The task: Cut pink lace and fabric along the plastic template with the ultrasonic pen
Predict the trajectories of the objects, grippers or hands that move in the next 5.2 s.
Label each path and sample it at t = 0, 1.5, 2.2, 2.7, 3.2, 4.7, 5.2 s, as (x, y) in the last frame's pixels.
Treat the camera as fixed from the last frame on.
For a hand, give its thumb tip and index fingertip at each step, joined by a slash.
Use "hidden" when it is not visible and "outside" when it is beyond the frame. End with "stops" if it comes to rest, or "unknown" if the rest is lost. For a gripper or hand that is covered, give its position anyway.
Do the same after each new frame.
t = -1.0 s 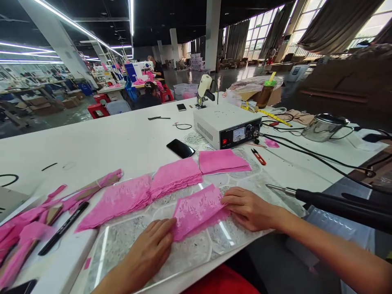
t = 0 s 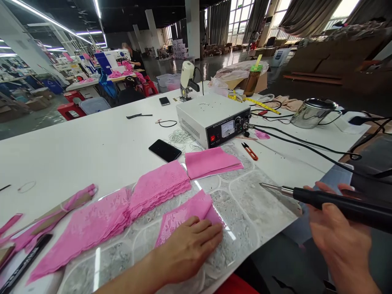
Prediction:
black ultrasonic cutting pen: (343, 207) (271, 209) (268, 207) (271, 206) (272, 205) (333, 200) (324, 218)
left hand: (214, 248)/(224, 238) (217, 249)/(225, 239) (218, 250)/(225, 239) (219, 247)/(225, 239) (218, 248)/(225, 240) (190, 242)/(200, 235) (167, 268)/(178, 251)
right hand: (318, 199)/(338, 186) (274, 214)/(267, 211) (271, 214)/(265, 210) (275, 216)/(268, 213) (271, 216)/(263, 214) (330, 185)/(325, 180) (222, 206)/(216, 208)

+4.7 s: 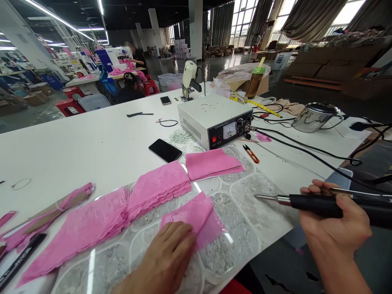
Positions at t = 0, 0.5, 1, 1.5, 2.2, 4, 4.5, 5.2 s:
black ultrasonic cutting pen: (340, 207) (330, 225) stops
pink lace piece with lining: (193, 219) (178, 245) (166, 260) (174, 255) (146, 282) hidden outside outside
left hand: (189, 246)/(200, 239) (165, 272)/(176, 255) (167, 274)/(178, 254) (165, 281)/(173, 262) (155, 259)/(161, 266) (60, 236)/(71, 239) (31, 276)/(40, 281) (143, 207)/(143, 199)
right hand: (334, 191)/(329, 186) (223, 209)/(217, 211) (197, 204)/(192, 210) (231, 236)/(223, 243) (204, 198)/(205, 205) unknown

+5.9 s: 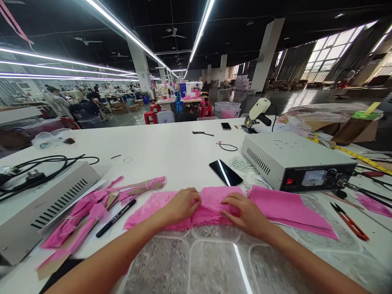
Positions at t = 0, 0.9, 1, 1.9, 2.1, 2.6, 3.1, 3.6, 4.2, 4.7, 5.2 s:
pink lace piece: (217, 203) (216, 267) (217, 291) (215, 277) stops
pink lace piece: hidden hidden hidden (218, 202) (218, 202) (216, 203) (209, 208) (243, 183) (314, 288) (308, 284) (308, 284)
left hand: (205, 205)/(203, 201) (176, 289)/outside outside (196, 214)/(196, 206) (196, 214)/(196, 206) (196, 207)/(195, 200) (203, 198)/(200, 203) (236, 191)/(231, 187) outside (269, 217)/(267, 211) (272, 208)/(269, 200)
right hand: (221, 210)/(219, 205) (262, 277)/(247, 280) outside (223, 216)/(217, 217) (223, 216)/(217, 217) (223, 213)/(218, 216) (205, 194)/(204, 199) (263, 173)/(261, 174) outside/(356, 289) (328, 228)/(314, 220) (303, 212)/(296, 217)

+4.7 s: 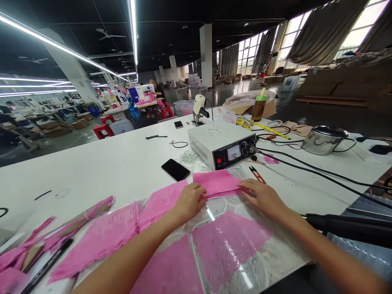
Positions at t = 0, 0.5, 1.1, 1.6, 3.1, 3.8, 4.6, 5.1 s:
pink mesh fabric piece: (217, 182) (215, 182) (213, 183) (225, 217) (225, 255) (241, 246) stops
pink mesh fabric piece: hidden hidden hidden hidden hidden (216, 243) (158, 292) (177, 272)
left hand: (208, 200)/(207, 196) (210, 191)/(209, 186) unknown
right hand: (243, 192)/(237, 189) (230, 186)/(228, 191) (226, 186)/(224, 185) (241, 205)/(238, 211) (270, 225)/(268, 229) (233, 245)/(225, 237) outside (257, 243)/(249, 241)

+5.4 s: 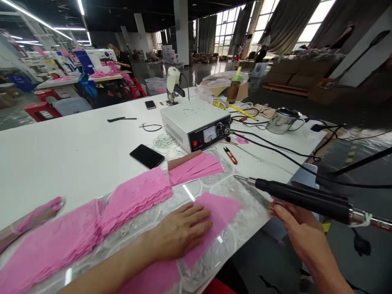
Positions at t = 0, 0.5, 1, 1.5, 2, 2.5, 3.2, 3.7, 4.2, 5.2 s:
black ultrasonic cutting pen: (303, 199) (311, 196) (336, 203) (323, 193) (333, 199) (335, 198) (331, 197) (328, 194) (326, 194) (325, 196)
left hand: (205, 239)/(214, 227) (217, 233)/(229, 212) (226, 229)/(238, 211) (227, 229)/(237, 213) (231, 229)/(241, 204) (234, 228)/(242, 202) (236, 225)/(243, 201) (234, 226)/(241, 201) (237, 225)/(241, 201) (236, 229)/(238, 203)
right hand: (275, 205)/(273, 200) (289, 186)/(292, 176) (330, 196)/(316, 192) (311, 188)/(302, 183) (332, 199)/(313, 187) (334, 197)/(317, 185) (330, 196)/(311, 184) (328, 195)/(309, 182) (324, 195)/(309, 183) (320, 197)/(308, 188)

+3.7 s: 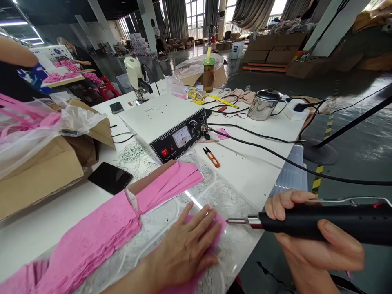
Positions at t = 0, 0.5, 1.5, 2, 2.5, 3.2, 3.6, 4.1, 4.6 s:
black ultrasonic cutting pen: (323, 222) (321, 223) (322, 234) outside outside outside outside outside outside
left hand: (218, 261)/(222, 223) (220, 261)/(222, 224) (218, 269)/(219, 228) outside/(175, 287) outside/(179, 288) outside/(183, 275) outside/(184, 275) outside/(185, 270) outside/(185, 270)
right hand: (323, 221)/(296, 200) (318, 223)/(296, 202) (315, 231)/(296, 214) unknown

